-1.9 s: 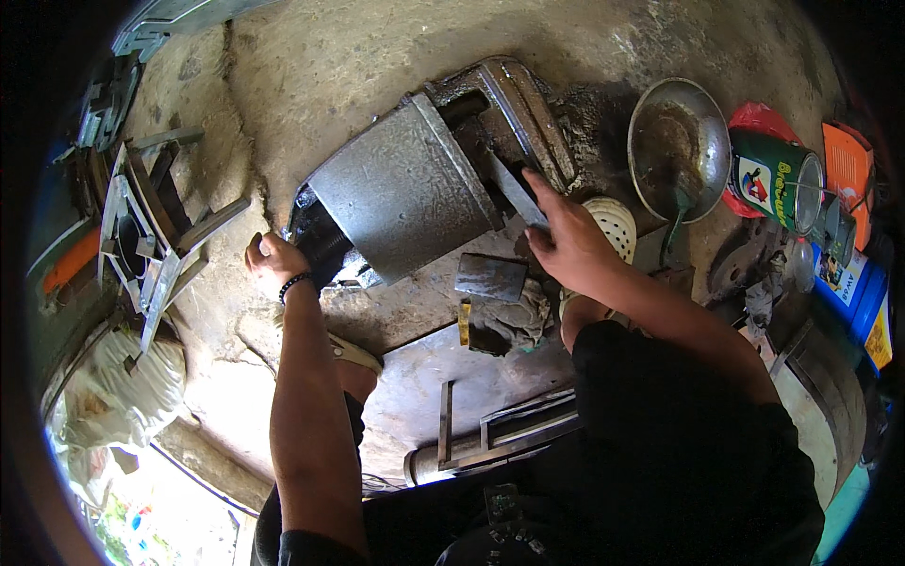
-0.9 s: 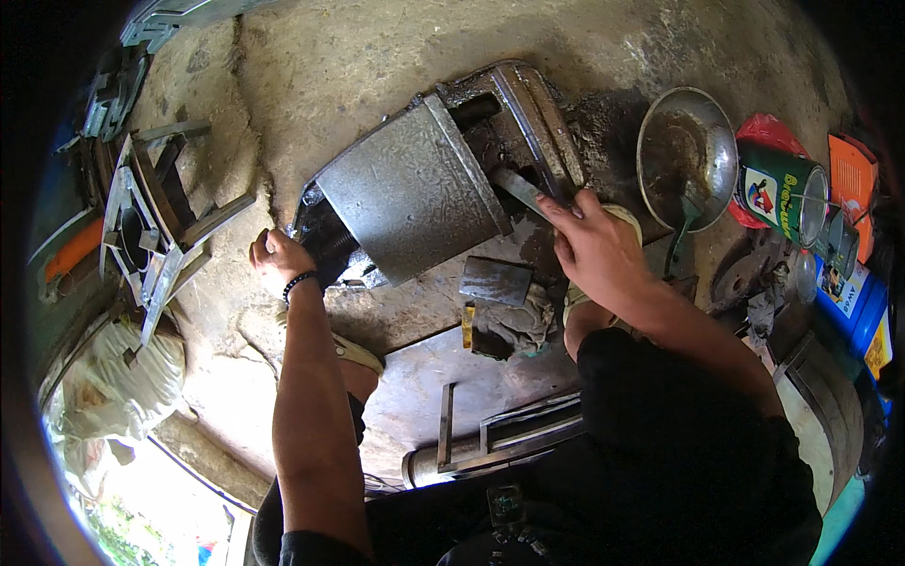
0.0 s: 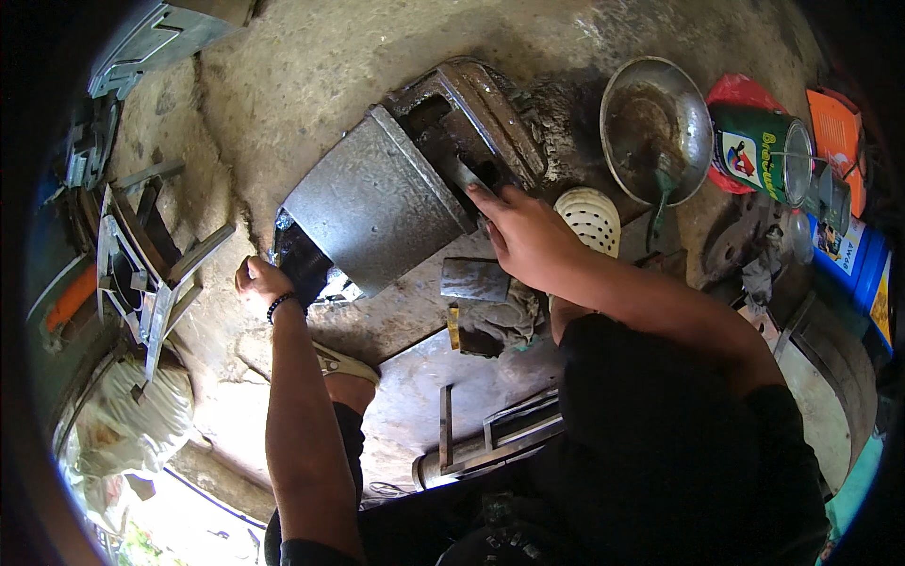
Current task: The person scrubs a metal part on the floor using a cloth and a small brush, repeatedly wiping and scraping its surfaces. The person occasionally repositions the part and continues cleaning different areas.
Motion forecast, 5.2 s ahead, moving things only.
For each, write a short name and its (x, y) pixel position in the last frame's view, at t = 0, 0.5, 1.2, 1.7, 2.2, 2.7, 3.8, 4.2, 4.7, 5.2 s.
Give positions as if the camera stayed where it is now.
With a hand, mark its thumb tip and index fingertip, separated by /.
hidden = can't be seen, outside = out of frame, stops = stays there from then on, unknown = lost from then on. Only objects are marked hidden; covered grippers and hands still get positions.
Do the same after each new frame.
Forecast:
flat metal scraper strip: (470, 178) (458, 165) (451, 158) (481, 123) (515, 196) (532, 208) (511, 207) (509, 201) (495, 180) (488, 198)
right hand: (494, 227)/(472, 180) (485, 219)/(462, 174) (481, 215)/(455, 166) (525, 163)/(502, 126) (566, 237)/(536, 203) (583, 249)/(549, 213) (569, 241)/(528, 209) (565, 222)/(518, 201) (524, 196)/(516, 181) (525, 223)/(532, 205)

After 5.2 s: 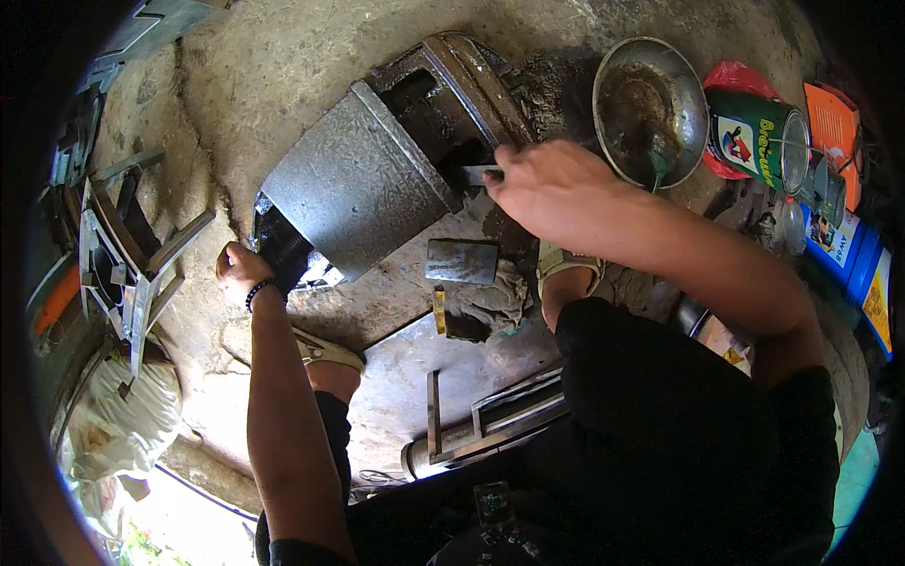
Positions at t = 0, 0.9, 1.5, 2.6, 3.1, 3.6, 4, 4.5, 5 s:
flat metal scraper strip: (475, 175) (493, 165) (484, 176) (519, 204) (509, 181) (504, 209) (662, 131) stops
right hand: (514, 201)/(521, 183) (538, 204)/(530, 185) (532, 202)/(536, 189) (547, 249)/(539, 215) (542, 248)/(534, 207) (583, 246)/(547, 206) (680, 164)/(679, 131) (592, 224)/(575, 199) (481, 281)/(486, 245)

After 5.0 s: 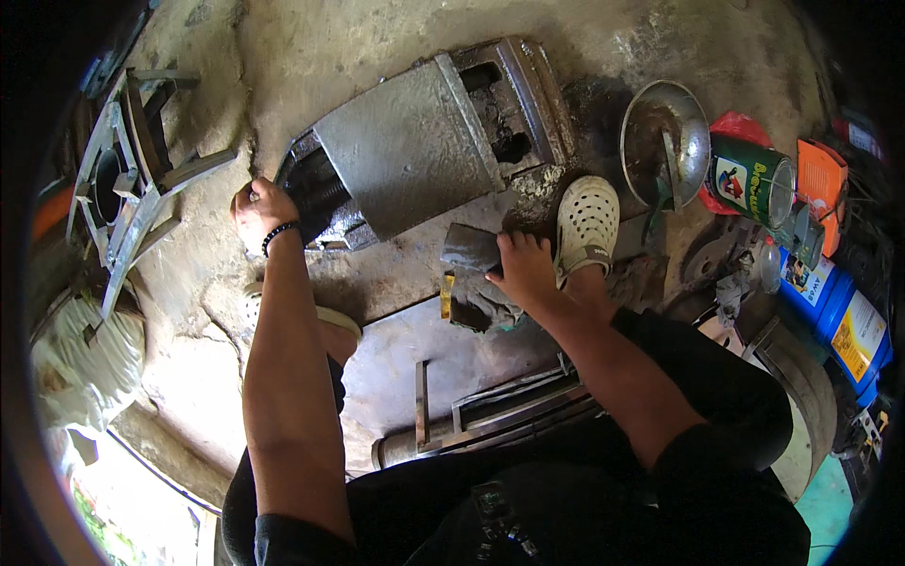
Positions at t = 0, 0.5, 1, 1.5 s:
dark gray rectangular sanding pad: (477, 249) (473, 248) (509, 189) (541, 41)
right hand: (487, 274)/(499, 240) (490, 269)/(498, 241) (553, 211)/(542, 181) (547, 101)/(524, 53)

